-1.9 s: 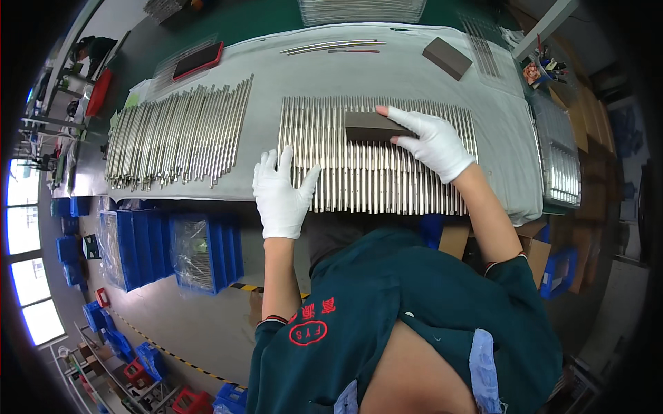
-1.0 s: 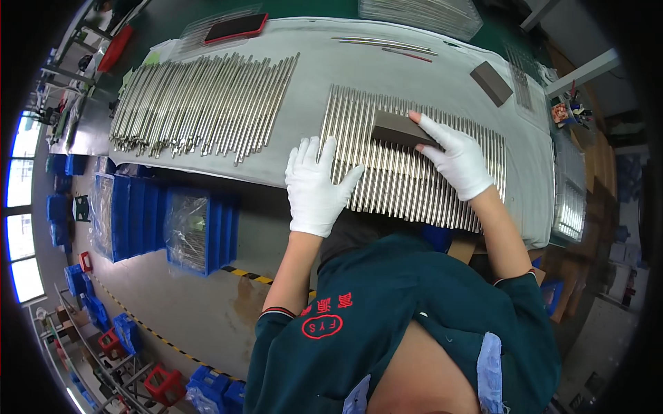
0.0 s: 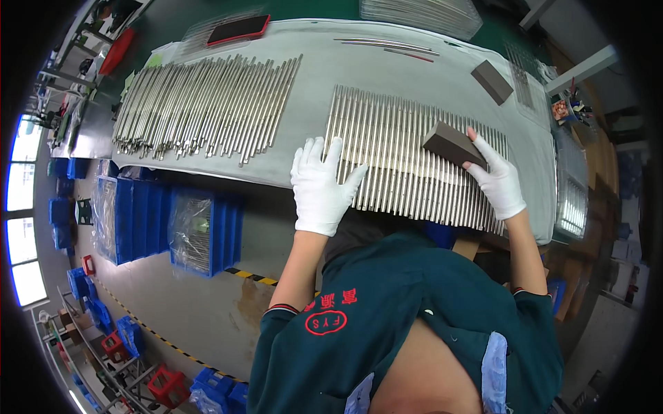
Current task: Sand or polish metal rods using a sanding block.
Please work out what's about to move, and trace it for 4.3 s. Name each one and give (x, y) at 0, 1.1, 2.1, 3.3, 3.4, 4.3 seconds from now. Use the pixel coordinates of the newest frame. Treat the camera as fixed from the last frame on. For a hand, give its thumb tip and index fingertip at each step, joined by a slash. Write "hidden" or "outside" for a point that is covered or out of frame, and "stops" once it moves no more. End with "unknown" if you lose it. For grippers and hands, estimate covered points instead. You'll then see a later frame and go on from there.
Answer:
dark brown sanding block: (454, 146) (518, 132) (516, 134) (510, 171) (493, 163) (424, 138)
row of aligned metal rods: (416, 160) (424, 166) stops
left hand: (359, 166)/(335, 139) (450, 210)/(456, 163) (390, 157)/(373, 114) (306, 115)/(326, 104) (309, 115)/(326, 104) (315, 116)/(329, 102)
right hand: (465, 162)/(470, 125) (523, 146)/(519, 138) (522, 147)/(519, 139) (515, 187)/(517, 158) (504, 182)/(504, 153) (447, 158)/(438, 126)

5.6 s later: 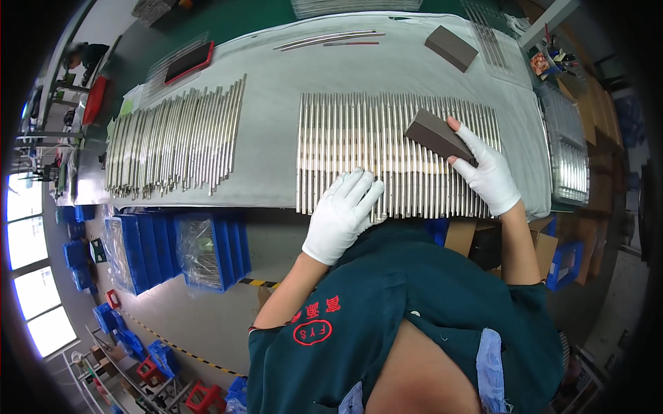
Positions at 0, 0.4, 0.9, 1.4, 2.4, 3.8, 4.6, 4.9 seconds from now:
dark brown sanding block: (437, 137) (435, 132) (435, 130) (398, 120) (413, 129) (524, 134) (507, 134) (502, 133)
left hand: (366, 211)/(379, 181) (379, 228)/(379, 197) (385, 222)/(384, 205) (388, 224)/(384, 205) (399, 225)/(391, 210) (388, 227)/(386, 186) (462, 211)/(474, 178) (464, 221)/(475, 189)
right hand: (452, 163)/(450, 120) (451, 156)/(447, 113) (452, 153)/(448, 110) (420, 142)/(404, 101) (432, 145)/(413, 111) (530, 157)/(545, 125) (510, 159)/(527, 126) (507, 156)/(517, 123)

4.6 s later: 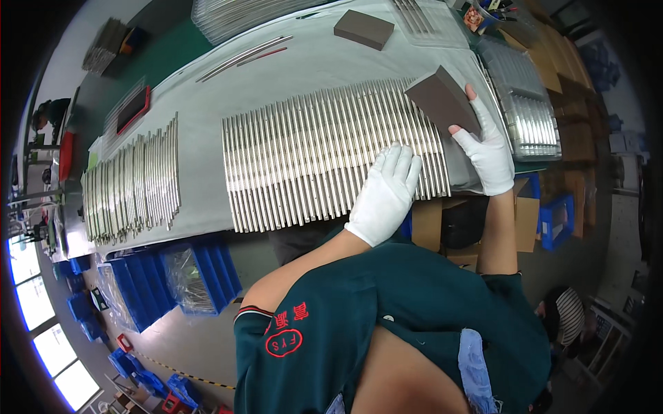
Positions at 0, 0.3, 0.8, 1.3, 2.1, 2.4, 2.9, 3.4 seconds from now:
dark brown sanding block: (442, 101) (437, 102) (420, 119) (455, 105) (483, 100) (485, 99) (481, 97) (470, 99)
left hand: (413, 194)/(416, 158) (417, 204)/(420, 169) (421, 210)/(419, 176) (421, 210)/(422, 174) (423, 207)/(416, 164) (380, 216)/(361, 159) (392, 211)/(389, 166) (401, 211)/(401, 176)
right hand: (452, 127)/(465, 87) (448, 125)/(452, 86) (434, 132)/(416, 101) (472, 127)/(475, 91) (478, 117)/(500, 100) (481, 115)/(501, 100) (479, 113)/(499, 98) (474, 115)/(496, 96)

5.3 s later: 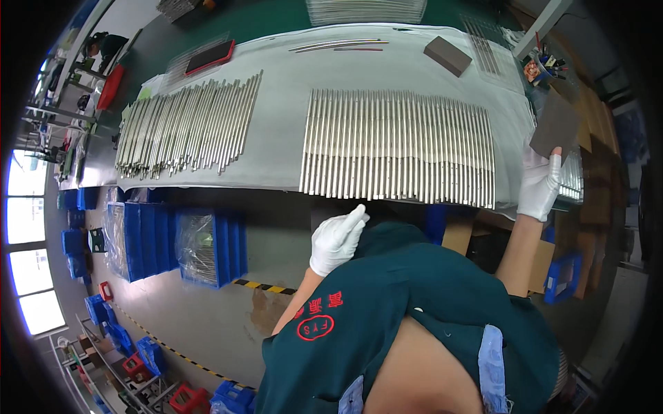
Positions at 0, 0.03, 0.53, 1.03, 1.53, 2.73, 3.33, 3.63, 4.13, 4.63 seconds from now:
dark brown sanding block: (555, 125) (555, 122) (530, 90) (535, 110) (523, 109) (415, 140) (412, 146) (354, 158) (398, 157) (380, 155)
left hand: (370, 224)/(372, 207) (357, 226)/(357, 210) (378, 215)/(386, 206) (366, 206)/(377, 218) (350, 196)/(361, 213) (359, 197)/(368, 209) (356, 203)/(368, 211) (357, 201)/(368, 212) (357, 200)/(372, 214) (365, 202)/(370, 218)
right hand: (556, 148)/(552, 133) (557, 146)/(552, 130) (539, 121)/(529, 97) (539, 135)/(530, 119) (529, 132)/(520, 117) (425, 159)/(435, 117) (427, 168)/(421, 132) (384, 177)/(362, 150) (420, 170)/(403, 142) (399, 168)/(377, 141)

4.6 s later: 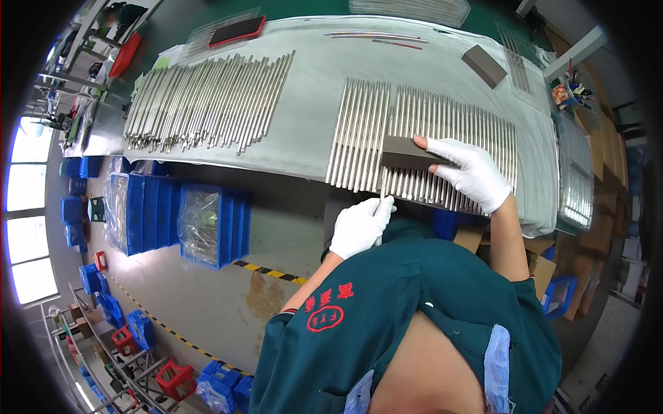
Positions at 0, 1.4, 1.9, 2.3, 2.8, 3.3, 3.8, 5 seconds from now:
dark brown sanding block: (413, 154) (403, 158) (498, 135) (453, 153) (439, 181) (473, 160) (468, 167) (469, 166)
left hand: (389, 199)/(390, 215) (387, 201)/(379, 229) (383, 209)/(385, 226) (382, 200)/(392, 221) (389, 216)/(393, 224) (378, 201)/(388, 209) (364, 192)/(376, 200) (334, 185)/(349, 193)
right hand: (429, 170)/(413, 140) (425, 175)/(410, 144) (502, 158)/(528, 131) (460, 184)/(464, 148) (454, 207)/(450, 172) (478, 188)/(489, 151) stops

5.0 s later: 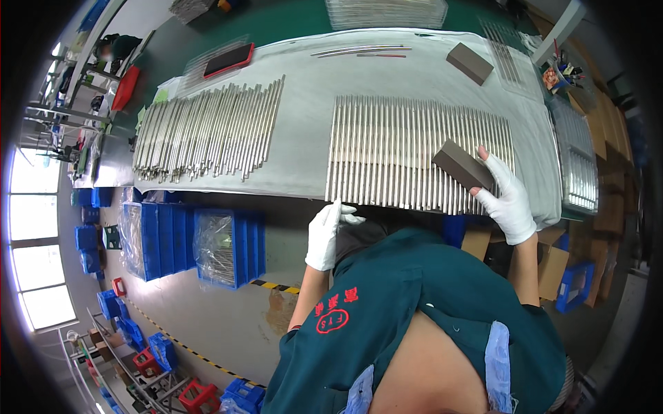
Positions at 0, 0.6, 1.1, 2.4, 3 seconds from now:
dark brown sanding block: (463, 168) (462, 168) (521, 138) (544, 138) (470, 154)
left hand: (336, 202)/(351, 207) (381, 210)/(392, 216) (441, 220)/(449, 224) (418, 220)/(429, 221) (404, 224)/(413, 224)
right hand: (474, 192)/(479, 149) (475, 196)/(476, 152) (524, 169)/(540, 139) (545, 164)/(573, 142) (488, 164)/(494, 136)

